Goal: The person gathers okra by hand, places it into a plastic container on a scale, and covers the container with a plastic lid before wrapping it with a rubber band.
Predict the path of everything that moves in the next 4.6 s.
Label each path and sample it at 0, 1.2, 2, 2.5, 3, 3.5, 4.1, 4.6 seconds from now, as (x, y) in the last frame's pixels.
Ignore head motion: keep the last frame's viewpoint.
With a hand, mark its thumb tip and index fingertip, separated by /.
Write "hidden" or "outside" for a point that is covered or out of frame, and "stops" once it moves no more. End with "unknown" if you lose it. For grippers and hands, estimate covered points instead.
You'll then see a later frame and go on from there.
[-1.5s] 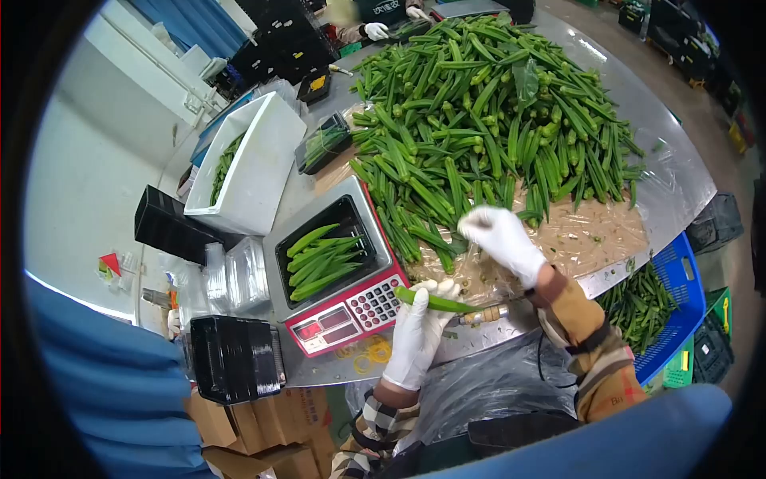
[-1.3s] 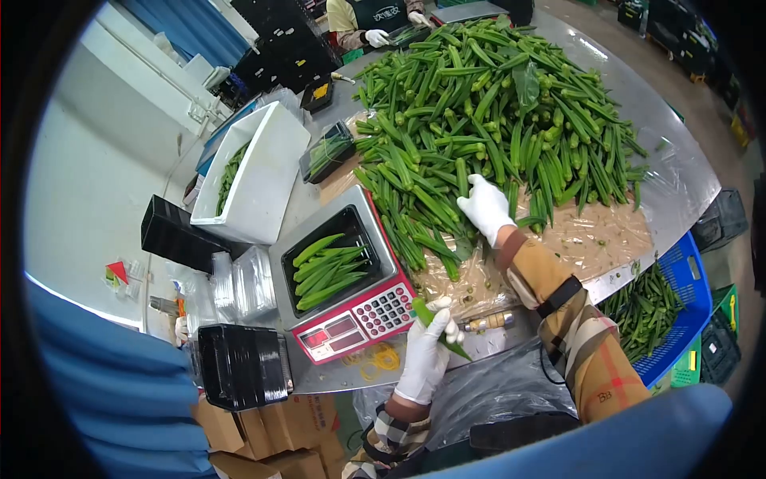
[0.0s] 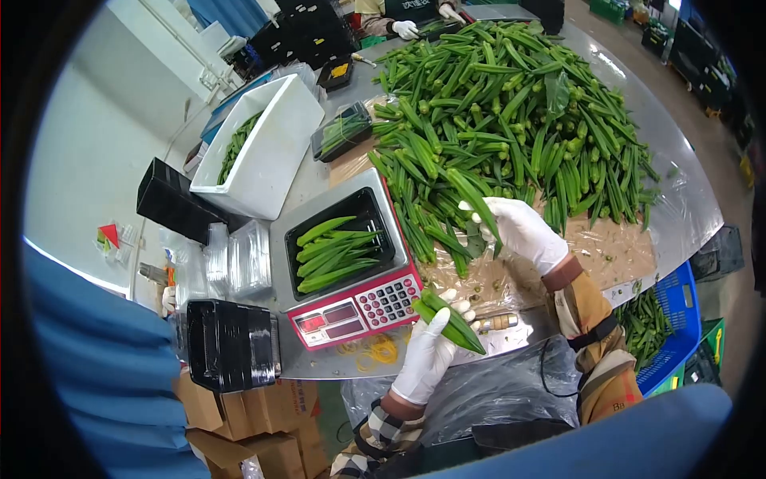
green okra pod: (452, 325) (395, 334) (326, 293) (328, 277) (323, 279) (373, 206) (451, 253) (528, 260)
long green okra pod: (475, 206) (414, 315) (348, 270) (336, 266) stops
left hand: (445, 311)/(449, 294) (384, 328)/(401, 303) (341, 325)/(341, 287) (397, 350)/(410, 322) (458, 374)/(475, 353) (495, 433)/(505, 410) (484, 440)/(495, 426) (184, 339)/(174, 322)
right hand: (486, 206)/(466, 203) (423, 356)/(399, 313) (349, 310)/(324, 276) (350, 259)/(337, 248) (342, 282)/(323, 265) (385, 232)/(377, 210) (454, 279)/(459, 245) (528, 279)/(531, 261)

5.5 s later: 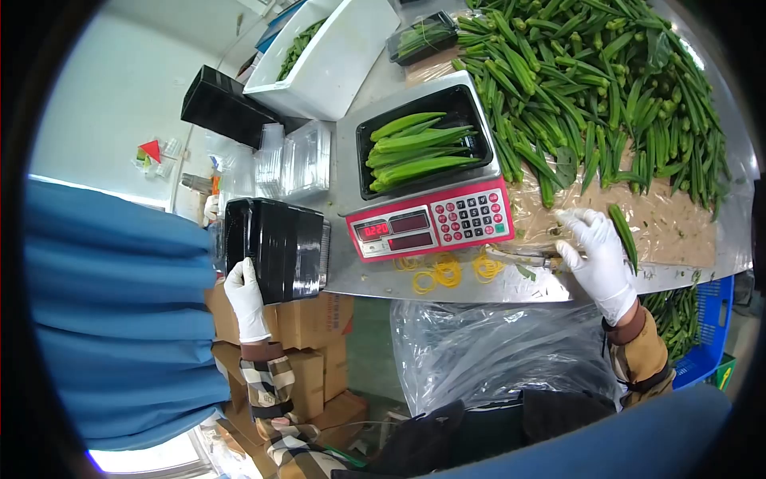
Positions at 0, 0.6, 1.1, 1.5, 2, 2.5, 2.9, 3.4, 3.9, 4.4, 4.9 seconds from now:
empty black plastic tray: (254, 249) (422, 173) (254, 252) stops
left hand: (246, 260)/(253, 266) (364, 234)/(351, 225) (257, 267)/(248, 265) (304, 158)/(296, 146) (335, 172)/(336, 171) (334, 167)/(336, 170) (332, 169)/(333, 172) (328, 168)/(328, 173) (333, 157)/(336, 160) (328, 153)/(329, 156) (314, 160)/(319, 169)
right hand: (563, 247)/(562, 216) (581, 197)/(585, 129) (571, 219)/(570, 173) (563, 217)/(561, 176) (569, 211)/(567, 174) (569, 212)/(565, 182) (575, 218)/(574, 186) (578, 223)/(578, 192) (570, 224)/(570, 195) (591, 231)/(594, 202) (603, 243)/(604, 212)

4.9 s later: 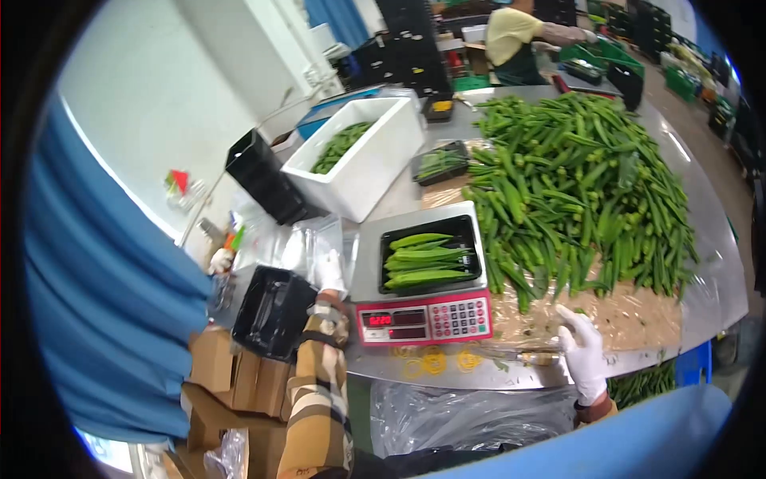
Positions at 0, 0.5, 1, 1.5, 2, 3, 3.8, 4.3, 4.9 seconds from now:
clear plastic lid: (323, 245) (334, 253) (309, 198) (490, 288) (506, 280) (505, 240) (509, 250) (509, 250) (417, 246)
left hand: (334, 250)/(335, 259) (342, 250)/(335, 260) (301, 208)/(303, 211) (450, 299)/(455, 301) (412, 303)/(407, 279) (398, 251)/(398, 245) (408, 261)/(408, 249) (414, 253)/(419, 247) (375, 239)/(370, 213)
right hand: (562, 333)/(562, 310) (558, 334)/(558, 313) (556, 334)/(554, 314) (529, 304)/(546, 248) (525, 284)/(528, 255) (552, 245)/(549, 234) (550, 251)/(550, 244) (554, 250)/(553, 242) (476, 227)/(475, 208)

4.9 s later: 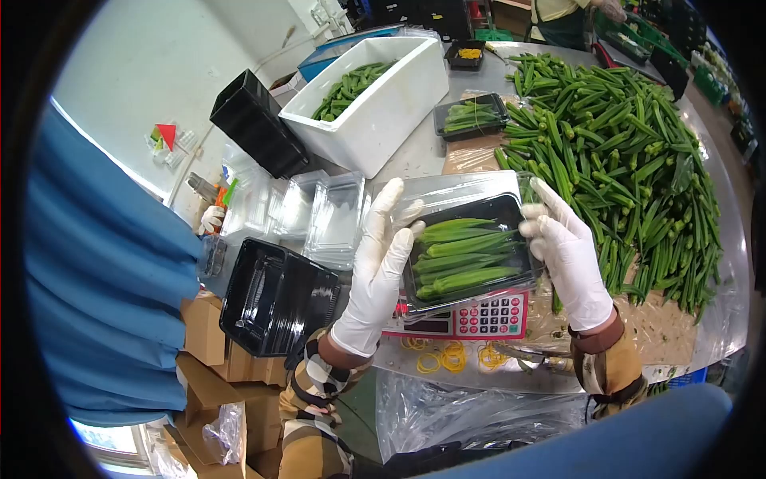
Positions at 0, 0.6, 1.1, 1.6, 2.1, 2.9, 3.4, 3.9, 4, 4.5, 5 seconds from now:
long green okra pod: (469, 279) (467, 280) (471, 281) (469, 271) (467, 272) (465, 275) (456, 268) (448, 271) (446, 273) (448, 273) (453, 267)
black plastic tray of okra: (467, 255) (467, 251) (470, 254) (470, 243) (467, 245) (463, 247) (456, 242) (449, 247) (449, 249) (450, 246) (451, 241)
clear plastic lid: (464, 239) (468, 248) (470, 251) (469, 239) (467, 239) (463, 246) (456, 240) (449, 245) (449, 246) (450, 243) (451, 237)
left hand: (408, 231)/(399, 186) (414, 225)/(413, 202) (420, 230)/(415, 202) (412, 223)/(398, 192) (431, 245)/(409, 209) (414, 264)/(406, 231) (407, 258)/(393, 234) (389, 279)/(393, 269) (389, 281)/(394, 270) (383, 275)/(391, 267) (393, 222)/(390, 201)
right hand: (540, 220)/(535, 190) (524, 223)/(526, 192) (530, 234)/(525, 199) (534, 223)/(534, 190) (490, 214)/(489, 181) (503, 228)/(496, 193) (503, 226)/(492, 191) (490, 227)/(478, 194) (488, 227)/(476, 194) (502, 236)/(508, 194) (507, 223)/(509, 193)

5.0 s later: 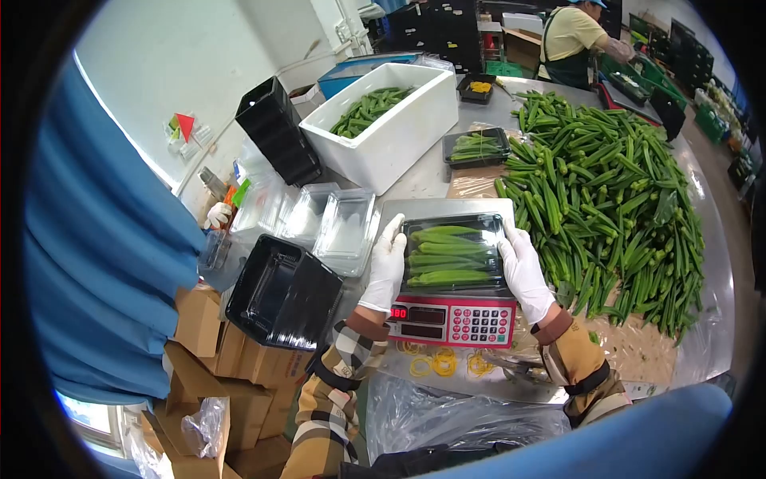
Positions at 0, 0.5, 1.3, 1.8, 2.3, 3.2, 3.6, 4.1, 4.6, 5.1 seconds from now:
long green okra pod: (452, 277) (450, 281) (447, 279) (455, 280) (467, 289) (473, 284) (476, 297) (477, 300) (508, 428) hidden
black plastic tray of okra: (452, 254) (452, 257) (453, 257) (457, 258) (469, 267) (472, 261) (474, 268) (477, 275) (490, 414) (401, 361)
clear plastic lid: (452, 251) (452, 255) (453, 255) (457, 256) (470, 264) (473, 259) (474, 266) (478, 272) (490, 414) (401, 359)
left hand: (403, 234)/(401, 216) (402, 218)/(406, 227) (397, 218)/(398, 230) (381, 269)/(384, 270) (406, 306)/(408, 295) (462, 303)/(444, 256) (447, 293)/(414, 250) (438, 285)/(421, 251) (463, 419)/(471, 382) (380, 384)/(393, 369)
right hand: (502, 242)/(505, 218) (502, 246)/(505, 220) (512, 275)/(507, 268) (514, 277)/(508, 264) (528, 283)/(516, 268) (509, 213)/(511, 221) (517, 224)/(513, 231) (527, 247)/(520, 224) (501, 371)/(483, 345) (489, 383)/(492, 379)

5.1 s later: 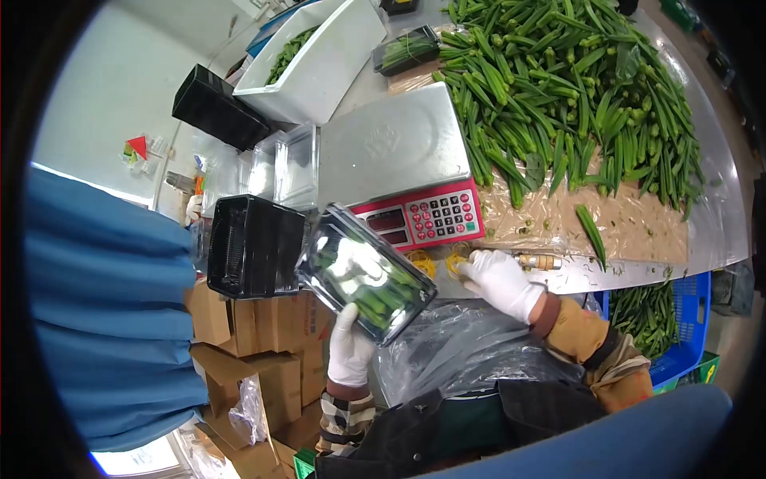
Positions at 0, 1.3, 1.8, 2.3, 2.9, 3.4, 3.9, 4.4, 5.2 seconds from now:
green okra pod: (591, 234) (591, 234) (591, 234) (591, 234) (591, 234) (591, 234) (591, 234) (597, 222) (620, 223)
long green okra pod: hidden (479, 239) (494, 255) (489, 258) (515, 330) (502, 309) hidden hidden hidden
black plastic tray of okra: (365, 275) (446, 246) (462, 244) (473, 247) (507, 310) (490, 289) (406, 37) (425, 29) (455, 29)
empty black plastic tray: (242, 247) (242, 247) (242, 247) (242, 247) (242, 247) (242, 247) (242, 247) (242, 247) (258, 245)
clear plastic lid: (365, 273) (446, 244) (462, 242) (474, 244) (508, 310) (491, 288) (406, 35) (422, 26) (453, 25)
yellow rubber band: (458, 263) hidden hidden hidden (506, 195) (462, 313) (390, 51) hidden hidden
left hand: (347, 304)/(362, 286) (434, 299)/(427, 260) (427, 299)/(442, 261) (424, 297)/(446, 265) (452, 312)/(461, 272) (430, 289)/(440, 263) (363, 57)/(367, 61) (382, 46)/(381, 53) (240, 243)/(236, 238)
right hand: (469, 280)/(472, 276) (480, 237)/(474, 234) (484, 248)/(475, 238) (487, 252)/(472, 242) (533, 198)/(495, 196) (535, 390)/(509, 362) (603, 232)/(599, 212) (608, 240)/(612, 218) (631, 230)/(617, 214)

